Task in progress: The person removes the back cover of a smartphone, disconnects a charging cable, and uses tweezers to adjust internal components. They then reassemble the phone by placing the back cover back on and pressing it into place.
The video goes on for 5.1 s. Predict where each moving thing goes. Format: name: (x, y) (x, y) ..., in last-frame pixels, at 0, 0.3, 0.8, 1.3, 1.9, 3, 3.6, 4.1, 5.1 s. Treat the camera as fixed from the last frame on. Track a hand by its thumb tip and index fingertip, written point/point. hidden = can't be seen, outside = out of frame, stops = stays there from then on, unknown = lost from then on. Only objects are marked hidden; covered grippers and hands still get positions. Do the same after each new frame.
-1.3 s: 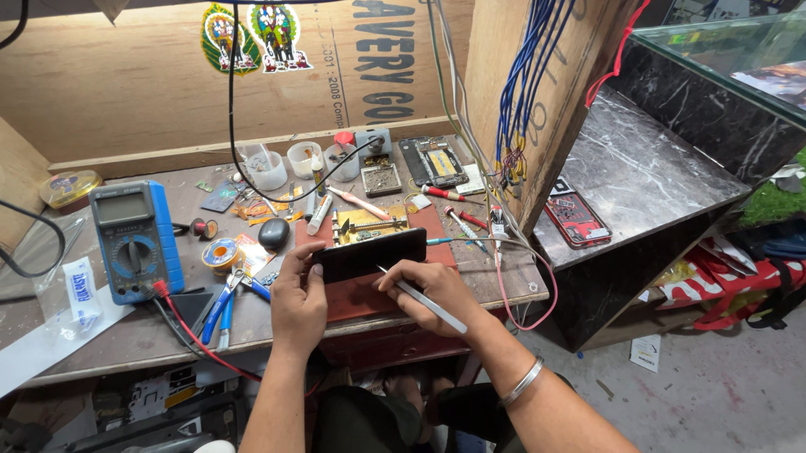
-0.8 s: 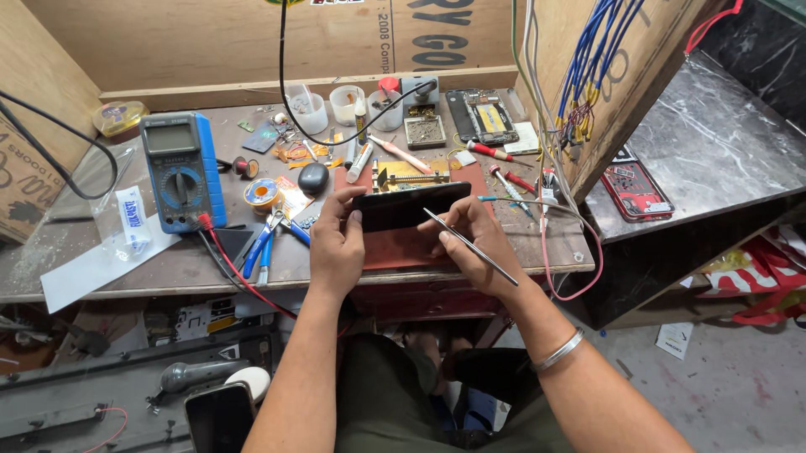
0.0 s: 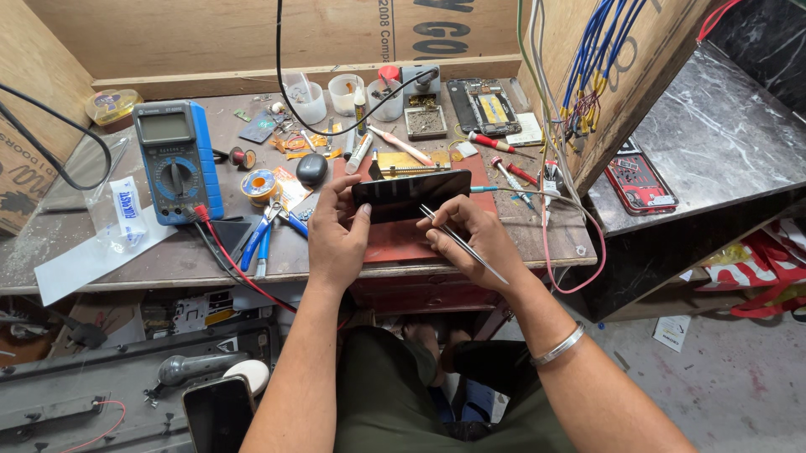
black smartphone: (411, 195) (410, 194) (410, 193) (410, 197) (414, 204) (408, 219) (408, 214) (410, 211) (409, 198)
metal tweezers: (463, 245) (463, 246) (463, 246) (468, 246) (472, 246) (425, 176) (386, 167) (387, 175) (391, 143)
left hand: (367, 207)/(360, 178) (367, 207)/(358, 177) (368, 209)/(355, 175) (372, 209)/(359, 177) (378, 211)/(374, 195) (376, 228)/(372, 214) (379, 218)/(369, 201) (379, 213)/(367, 196) (374, 203)/(360, 184)
right hand: (430, 233)/(438, 224) (429, 235)/(437, 225) (430, 236)/(437, 225) (433, 235)/(440, 224) (438, 240)/(443, 230) (387, 195)/(413, 176) (372, 194)/(383, 168) (378, 187)/(374, 169) (357, 144)/(380, 137)

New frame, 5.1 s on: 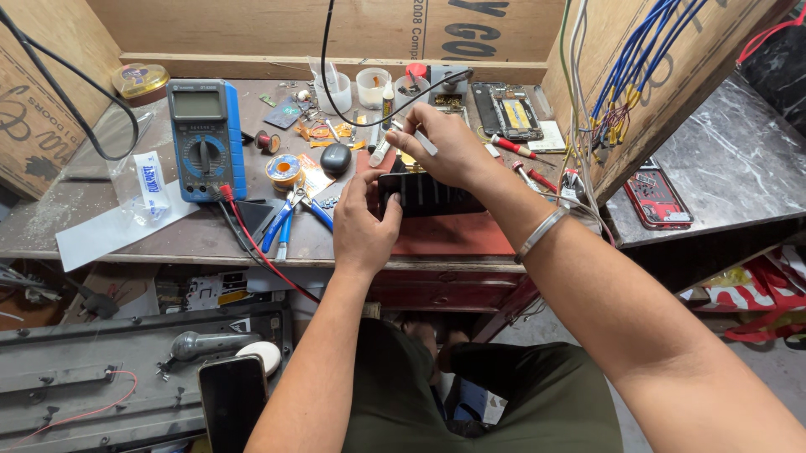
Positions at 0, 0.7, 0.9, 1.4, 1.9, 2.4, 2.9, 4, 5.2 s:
metal tweezers: (418, 138) (485, 197) (493, 202) (507, 204) (511, 207) (516, 206) (513, 206) (528, 218) (520, 217)
right hand: (385, 137)/(407, 132) (460, 183)/(481, 174) (466, 190)/(487, 178) (479, 192)/(500, 182) (483, 193)/(503, 185) (487, 192)/(507, 182) (486, 192)/(505, 183) (514, 200)/(524, 195) (493, 207)/(505, 198)

